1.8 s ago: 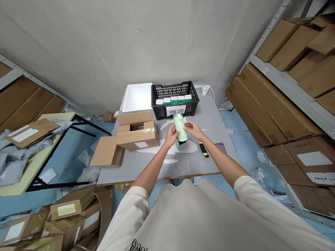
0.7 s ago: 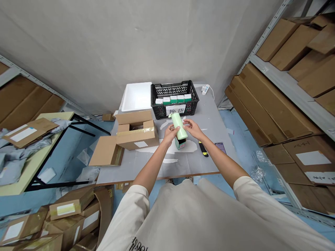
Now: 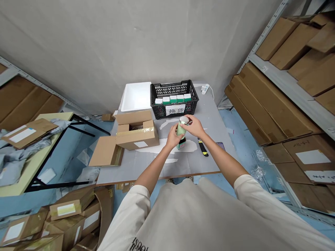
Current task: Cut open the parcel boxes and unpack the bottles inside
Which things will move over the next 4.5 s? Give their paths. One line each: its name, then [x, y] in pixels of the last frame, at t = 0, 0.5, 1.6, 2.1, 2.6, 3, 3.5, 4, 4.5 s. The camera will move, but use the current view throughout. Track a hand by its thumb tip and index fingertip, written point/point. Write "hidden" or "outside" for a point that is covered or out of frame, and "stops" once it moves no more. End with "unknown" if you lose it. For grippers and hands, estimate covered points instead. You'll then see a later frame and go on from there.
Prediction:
light green bottle: [182, 127] [182, 129] [180, 135] [180, 137] [180, 139] hidden hidden hidden hidden
left hand: [183, 135]/[180, 124] [177, 141]/[175, 135] [174, 143]/[173, 136] [174, 142]/[173, 136] [175, 138]/[173, 135] [175, 140]/[176, 136] [178, 141]/[178, 138] stops
right hand: [182, 125]/[183, 118] [185, 123]/[187, 118] [180, 138]/[180, 130] [178, 141]/[182, 135] [185, 136]/[186, 133] [185, 139]/[183, 134] [186, 140]/[184, 137] stops

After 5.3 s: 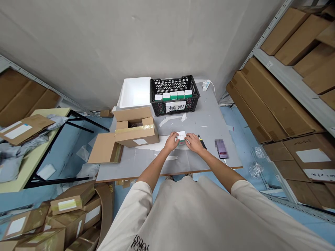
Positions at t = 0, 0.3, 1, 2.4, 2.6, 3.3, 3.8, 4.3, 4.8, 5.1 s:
small green and white product box: [181, 137] [180, 137] [178, 120] [125, 105] stops
larger cardboard box with slit tape: [136, 129] [136, 129] [136, 129] [136, 129] [136, 129] [141, 131] [148, 133] [136, 117] [85, 136] [73, 155]
left hand: [179, 140]/[180, 136] [179, 141]/[180, 136] [176, 126]/[177, 119] [116, 106]/[117, 101] [115, 106]/[116, 102] [112, 121]/[112, 118] [129, 138]/[125, 132] [107, 134]/[98, 125] [33, 167]/[11, 164] [22, 189]/outside
right hand: [186, 141]/[184, 140] [185, 142]/[184, 139] [181, 125]/[182, 121] [126, 106]/[124, 103] [127, 107]/[125, 103] [141, 113]/[142, 116] [154, 130]/[154, 125] [142, 121]/[142, 111] [70, 142]/[68, 131] [49, 153]/[46, 146]

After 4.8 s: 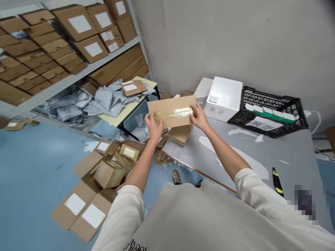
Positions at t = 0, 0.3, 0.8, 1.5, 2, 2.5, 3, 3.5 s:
larger cardboard box with slit tape: [172, 112] [153, 120] [154, 133] stops
smaller taped cardboard parcel: [181, 134] [181, 134] [181, 130] [188, 137] [227, 150] [244, 164] [245, 163] [247, 160]
left hand: [162, 121]/[155, 112] [142, 130]/[133, 125] [160, 133]/[158, 129] [180, 139]/[177, 132] [223, 149]/[218, 140] [244, 160]/[238, 150] [246, 152]/[236, 145] [245, 154]/[238, 149]
right hand: [190, 115]/[190, 107] [166, 115]/[164, 109] [184, 123]/[183, 119] [200, 135]/[200, 137] [246, 154]/[244, 159] [268, 170]/[266, 171] [274, 163]/[273, 160] [274, 167]/[274, 169]

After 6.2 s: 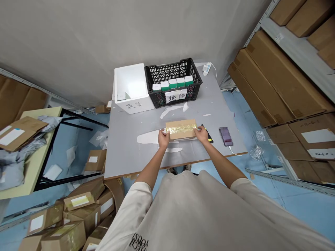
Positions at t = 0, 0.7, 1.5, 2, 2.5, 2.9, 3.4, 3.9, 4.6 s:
smaller taped cardboard parcel: [181, 130] [179, 129] [156, 128] [174, 124] [183, 126] [168, 126] [158, 131] [176, 132] [180, 131]
left hand: [169, 132]/[165, 130] [178, 135]/[179, 128] [150, 132]/[149, 125] [166, 130]/[165, 122] [184, 131]/[187, 125] [174, 130]/[168, 124] [147, 139]/[146, 133] [165, 139]/[163, 132] [181, 140]/[179, 132]
right hand: [195, 129]/[197, 128] [194, 125]/[193, 126] [164, 130]/[167, 123] [183, 126]/[183, 119] [197, 126]/[194, 123] [180, 126]/[177, 125] [170, 133]/[170, 130] [190, 135]/[188, 133] [206, 136]/[207, 133]

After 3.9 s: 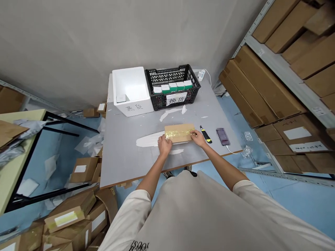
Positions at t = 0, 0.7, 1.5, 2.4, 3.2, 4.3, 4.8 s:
black and yellow utility knife: [206, 135] [205, 132] [202, 120] [175, 133] [174, 133] [180, 132] [195, 130]
left hand: [169, 140]/[166, 134] [185, 141]/[182, 133] [178, 142]/[179, 137] [172, 145]/[176, 138] stops
right hand: [193, 136]/[191, 134] [205, 137]/[206, 134] [203, 122]/[201, 121] [176, 135]/[176, 133] [177, 135]/[176, 134] [182, 134]/[183, 134] [197, 132]/[196, 132]

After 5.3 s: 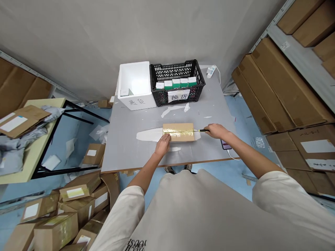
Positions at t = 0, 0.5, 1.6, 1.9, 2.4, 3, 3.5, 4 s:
black and yellow utility knife: [204, 130] [208, 130] [202, 131] [202, 134] [201, 134] [207, 137] [205, 137] [201, 136]
left hand: [168, 142]/[172, 137] [187, 140]/[186, 132] [187, 141]/[187, 132] [187, 141]/[187, 132] [187, 141]/[188, 133] [187, 138]/[187, 128] [183, 132]/[186, 124] [184, 132]/[186, 124]
right hand: [207, 132]/[206, 131] [210, 132]/[208, 132] [203, 133]/[203, 136] [202, 136]/[202, 138] [203, 136]/[203, 138] [208, 138]/[207, 140] [205, 140]/[202, 135] [201, 138]/[199, 133]

